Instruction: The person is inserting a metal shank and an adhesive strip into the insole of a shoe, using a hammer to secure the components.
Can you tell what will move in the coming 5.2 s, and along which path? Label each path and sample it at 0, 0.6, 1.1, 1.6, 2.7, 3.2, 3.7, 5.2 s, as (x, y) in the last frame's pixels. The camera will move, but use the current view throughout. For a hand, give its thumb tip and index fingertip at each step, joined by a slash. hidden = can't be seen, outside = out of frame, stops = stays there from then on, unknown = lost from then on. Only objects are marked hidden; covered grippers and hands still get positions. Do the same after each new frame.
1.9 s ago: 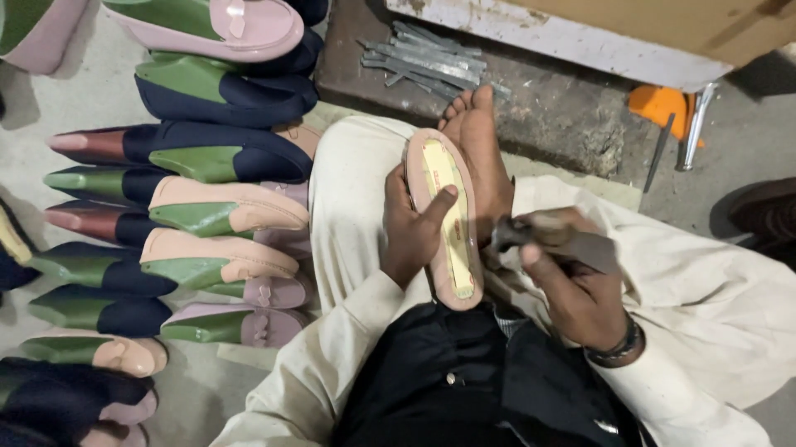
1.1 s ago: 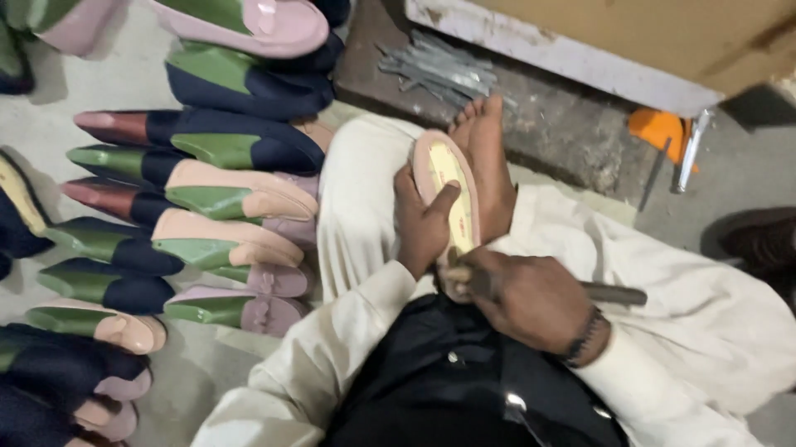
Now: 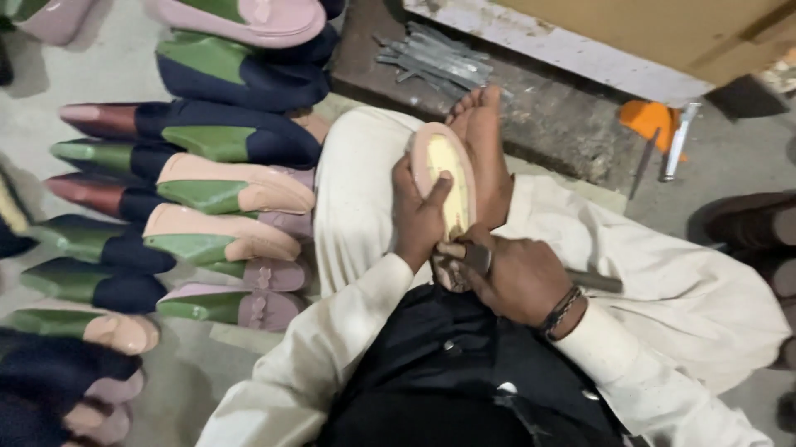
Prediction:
peach loafer on green last: (445, 202) (461, 199) (296, 193) outside outside hidden hidden hidden
peach loafer on green last: (221, 236) (221, 236) (221, 236) (221, 236) (269, 233) (428, 204) (435, 200) (426, 202)
hammer with wooden handle: (510, 264) (577, 174) stops
left hand: (445, 170)/(410, 151) (452, 156)/(421, 151) (348, 258)/(364, 243) outside (250, 297)/(158, 219) (457, 227)/(387, 174) (452, 215)/(388, 164) (434, 243)/(391, 196)
right hand: (468, 263)/(470, 240) (458, 290)/(486, 219) (458, 259)/(458, 227) (450, 256)/(451, 240) (434, 277)/(436, 193) (451, 259)/(445, 253) (412, 60)/(415, 59) (435, 174)/(426, 146)

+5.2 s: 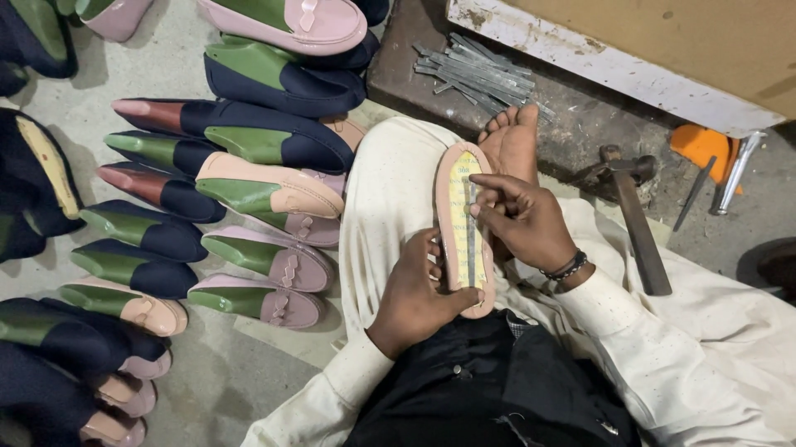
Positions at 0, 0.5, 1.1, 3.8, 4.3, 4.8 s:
peach loafer on green last: (464, 230) (467, 234) (456, 238) (428, 281) stops
brown cabinet door with white frame: (641, 50) (641, 50) (641, 50) hidden hidden (744, 33)
thin metal shank: (471, 236) (470, 239) (456, 241) (425, 282) stops
left hand: (475, 289)/(430, 228) (473, 286)/(430, 228) (481, 288)/(433, 230) outside outside (492, 175)/(502, 172)
right hand: (480, 208)/(473, 177) (474, 209)/(473, 179) (511, 189)/(508, 156) unknown

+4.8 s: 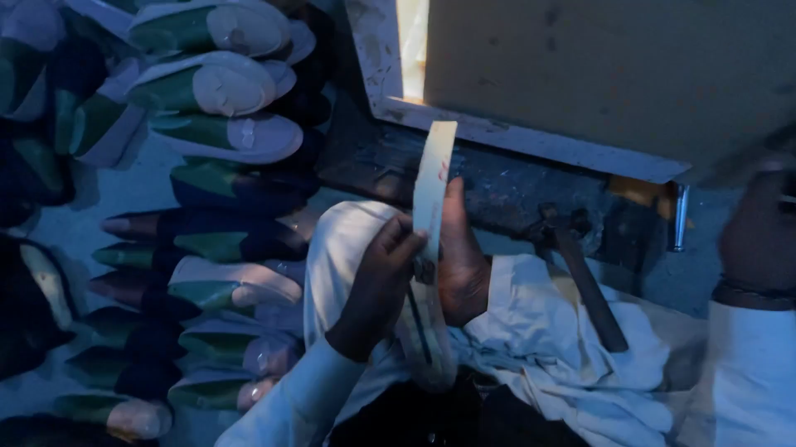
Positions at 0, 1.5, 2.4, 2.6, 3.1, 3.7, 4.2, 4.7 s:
peach loafer on green last: (425, 329) (462, 294) (446, 288) (445, 286) (455, 293) (457, 291) (461, 291) (479, 300)
hammer with wooden handle: (582, 276) (582, 276) (582, 276) (562, 245) (478, 319) (504, 323) (477, 362) (464, 314)
brown cabinet door with white frame: (609, 81) (543, 130) stops
cream adhesive strip with red print: (432, 192) (423, 311) (423, 306) (420, 304) (413, 301) (421, 305) (416, 283) (412, 271)
left hand: (426, 223)/(434, 219) (405, 280)/(409, 254) (412, 310)/(410, 246) (406, 307)/(408, 243) (401, 317)/(403, 246) (415, 284)/(387, 251) (377, 271)/(391, 248) (377, 275)/(387, 250)
right hand: (702, 154)/(711, 140) (439, 311)/(432, 289) (515, 255)/(528, 228) (537, 244)/(558, 211) (438, 327)/(427, 295) (453, 329)/(460, 299) (416, 359)/(428, 319) (412, 311)/(422, 286)

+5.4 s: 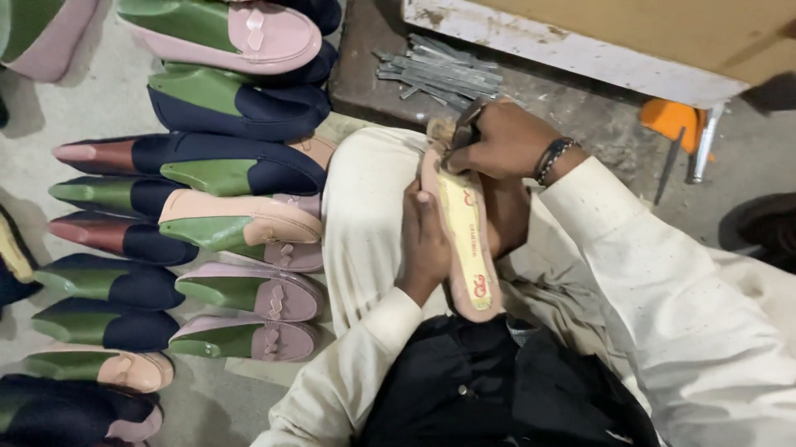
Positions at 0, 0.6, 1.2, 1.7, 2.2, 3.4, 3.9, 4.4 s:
peach loafer on green last: (461, 233) (450, 225) (448, 234) (459, 239) (459, 230) (279, 240) outside outside
hammer with wooden handle: (473, 134) (554, 280) (542, 184) (500, 151) (539, 107) hidden hidden hidden
cream adhesive strip with red print: (468, 238) (454, 228) (452, 237) (464, 241) (464, 232) hidden hidden hidden
left hand: (423, 182)/(434, 161) (452, 195)/(421, 170) (454, 209)/(422, 176) (460, 209)/(430, 176) (462, 211)/(436, 181) (320, 297)/(323, 282) outside (86, 262)/(78, 258)
right hand: (451, 170)/(470, 153) (492, 289)/(499, 272) (492, 191)/(499, 189) (439, 155)/(476, 147) (495, 136)/(526, 132) (461, 255)/(457, 224) (501, 224)/(520, 226) (490, 263)/(501, 242)

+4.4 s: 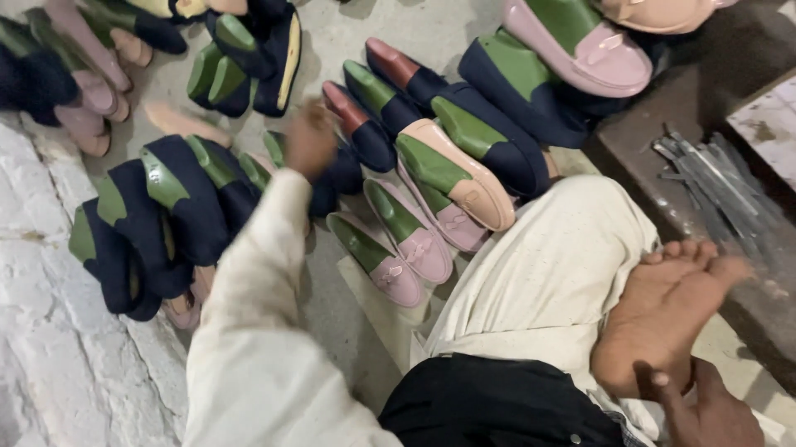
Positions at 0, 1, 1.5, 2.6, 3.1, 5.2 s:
peach loafer on green last: (455, 174) (547, 257) (644, 335) (655, 322) (648, 330) (696, 330)
thin metal shank: hidden hidden hidden (724, 312) (649, 334) hidden
left hand: (334, 125)/(330, 119) (547, 286)/(548, 248) (678, 369)/(634, 266) (636, 342)/(620, 295) (647, 387)/(609, 313) outside
right hand: (650, 379)/(668, 368) (664, 433)/(750, 304) (768, 309)/(752, 331) (762, 289)/(779, 258) (673, 319)/(688, 287) unknown

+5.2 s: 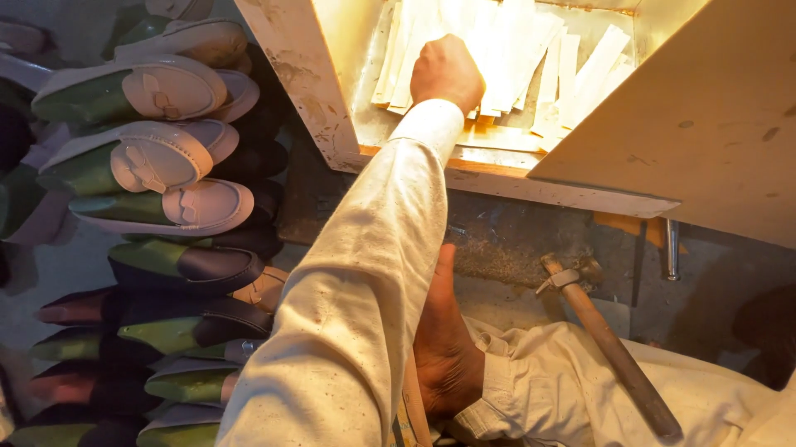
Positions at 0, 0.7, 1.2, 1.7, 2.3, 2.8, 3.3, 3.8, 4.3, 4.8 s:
peach loafer on green last: (412, 410) (412, 410) (412, 410) (394, 434) (396, 420) (392, 416) (391, 412) stops
hammer with wooden handle: (603, 341) (603, 341) (603, 341) (603, 341) (603, 341) (603, 341) (603, 341) (538, 372) (424, 374) (453, 369)
cream adhesive strip with red print: hidden (453, 88) (408, 417) outside (387, 433) (384, 427) (384, 425) (376, 421) (378, 432) (378, 431)
left hand: (454, 80)/(460, 74) (443, 130)/(438, 143) outside (336, 414)/(340, 364) (368, 388)/(371, 353) (368, 384)/(368, 351) outside/(364, 354) outside/(358, 338) outside/(361, 355) (376, 415)/(334, 360)

